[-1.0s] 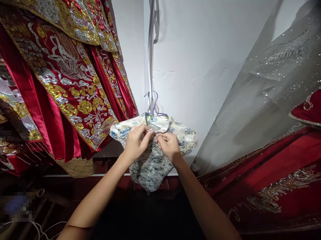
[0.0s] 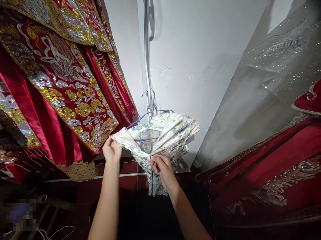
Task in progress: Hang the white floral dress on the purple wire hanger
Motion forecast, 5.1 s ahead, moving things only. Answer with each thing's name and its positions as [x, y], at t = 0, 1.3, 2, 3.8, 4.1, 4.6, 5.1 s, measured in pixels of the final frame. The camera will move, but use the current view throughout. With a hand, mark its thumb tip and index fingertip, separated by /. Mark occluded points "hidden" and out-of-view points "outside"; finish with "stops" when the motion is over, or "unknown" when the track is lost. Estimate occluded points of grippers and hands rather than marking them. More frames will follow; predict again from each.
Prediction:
white floral dress: [155, 148] [151, 168] [150, 156] [155, 154] [158, 152] [154, 195] [142, 169]
purple wire hanger: [150, 123] [150, 123] [164, 122] [151, 117] [154, 112] [134, 143] [138, 143]
left hand: [113, 134]/[115, 135] [144, 166]/[143, 172] [131, 134]/[131, 136] [125, 122]/[128, 122] [126, 119]/[127, 116] [142, 135]/[143, 133] [129, 131]/[128, 126]
right hand: [153, 158]/[153, 166] [158, 136]/[154, 125] [169, 145]/[171, 146] [188, 128]/[178, 130] [194, 123]/[186, 124] [164, 180]/[153, 173] [165, 138]/[168, 145]

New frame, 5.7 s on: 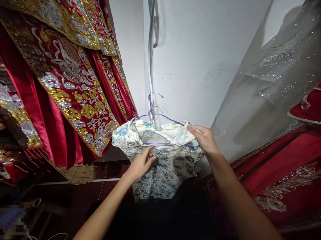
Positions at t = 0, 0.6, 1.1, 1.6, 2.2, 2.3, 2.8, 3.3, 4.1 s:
white floral dress: [160, 159] [158, 153] [151, 154] [154, 153] [157, 151] [156, 152] [154, 152] [154, 153] [154, 156]
left hand: [155, 157]/[155, 149] [151, 155]/[153, 160] [149, 165]/[150, 171] [156, 171]/[158, 169] [160, 169]/[161, 173] [160, 169]/[159, 174] [165, 171]/[164, 175] [159, 162]/[161, 162] [132, 121]/[132, 121]
right hand: [188, 126]/[186, 130] [177, 128]/[174, 124] [156, 170]/[156, 173] [157, 166]/[158, 177] [160, 154]/[158, 163] [159, 136]/[158, 144] [159, 129]/[159, 134] [156, 130]/[157, 135] [158, 139]/[160, 145]

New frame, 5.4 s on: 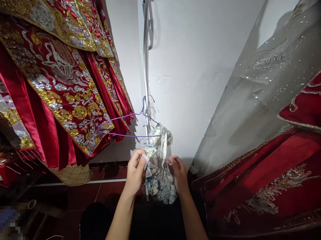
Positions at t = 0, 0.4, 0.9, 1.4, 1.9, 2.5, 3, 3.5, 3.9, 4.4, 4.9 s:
white floral dress: [160, 165] [154, 176] [161, 181] [151, 178] [148, 168] [149, 162] [160, 155] [152, 159] [149, 160] [112, 196] [146, 165]
purple wire hanger: [136, 127] [136, 127] [136, 127] [136, 127] [155, 128] [153, 125] [150, 122] [146, 121] [127, 123] [117, 141] [154, 128]
left hand: [145, 157]/[147, 157] [153, 159]/[154, 150] [151, 177]/[146, 185] [144, 179]/[147, 179] [121, 152]/[125, 152] [126, 131]/[129, 130] [128, 129]/[129, 127] [127, 123]/[124, 126] [130, 117]/[129, 122] [132, 123]/[147, 134] [117, 139]/[127, 140]
right hand: [172, 159]/[168, 163] [150, 177]/[149, 169] [173, 152]/[170, 150] unknown

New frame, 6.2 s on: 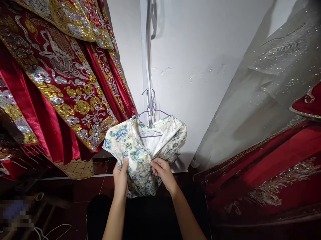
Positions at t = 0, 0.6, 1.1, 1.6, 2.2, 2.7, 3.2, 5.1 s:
white floral dress: [145, 153] [156, 148] [158, 153] [147, 144] [161, 172] [159, 161] [149, 158] [162, 147]
purple wire hanger: [151, 123] [151, 123] [151, 123] [151, 123] [151, 123] [151, 123] [159, 124] [164, 109]
left hand: [127, 159]/[122, 158] [157, 172]/[156, 176] [153, 128]/[155, 123] [110, 135]/[112, 137] [155, 149]/[158, 149] [139, 165]/[137, 171] [122, 138]/[122, 142] [144, 123]/[148, 121]
right hand: [151, 162]/[153, 169] [161, 137]/[160, 144] [158, 124]/[156, 130] [152, 151]/[153, 157] [155, 162]/[152, 155] [164, 125]/[160, 120] [174, 143]/[169, 138] [210, 138]/[202, 141]

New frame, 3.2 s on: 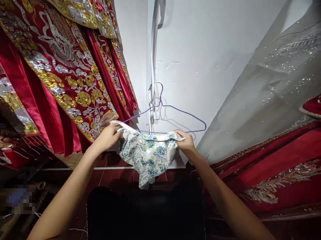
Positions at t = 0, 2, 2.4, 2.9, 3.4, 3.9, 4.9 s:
white floral dress: [149, 153] [164, 143] [136, 170] [140, 153] [156, 143] [152, 145] [154, 140]
purple wire hanger: [161, 120] [172, 103] [142, 135] [134, 125] [153, 110] stops
left hand: [123, 133]/[123, 136] [147, 118]/[151, 117] [141, 141]/[141, 147] [120, 112]/[119, 112] [152, 148]/[151, 149] [151, 154]/[153, 155] [156, 153]/[155, 156]
right hand: [175, 140]/[171, 135] [213, 136]/[205, 138] [168, 144]/[166, 132] [174, 117]/[173, 124] [195, 108]/[190, 114] [181, 146]/[181, 144] [155, 125]/[157, 129]

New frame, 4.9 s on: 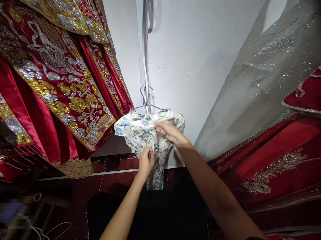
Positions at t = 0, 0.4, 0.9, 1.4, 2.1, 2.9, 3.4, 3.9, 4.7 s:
white floral dress: [152, 141] [149, 146] [143, 142] [162, 152] [152, 160] [148, 149] [158, 149] [153, 151] [128, 169]
purple wire hanger: [147, 110] [147, 110] [147, 110] [147, 110] [147, 110] [154, 117] [150, 113] [149, 112] [131, 135]
left hand: [155, 154]/[154, 157] [150, 134]/[150, 128] [105, 128]/[107, 132] [143, 145]/[145, 145] [138, 157]/[138, 161] [124, 121]/[128, 118] [123, 117]/[123, 115] [123, 119]/[123, 121] [126, 134]/[123, 144]
right hand: [152, 127]/[154, 130] [153, 114]/[153, 120] [150, 143]/[151, 149] [161, 156]/[160, 161] [160, 127]/[156, 123] [168, 136]/[164, 119] [183, 128]/[185, 130] [181, 123]/[175, 124] [164, 138]/[158, 130]

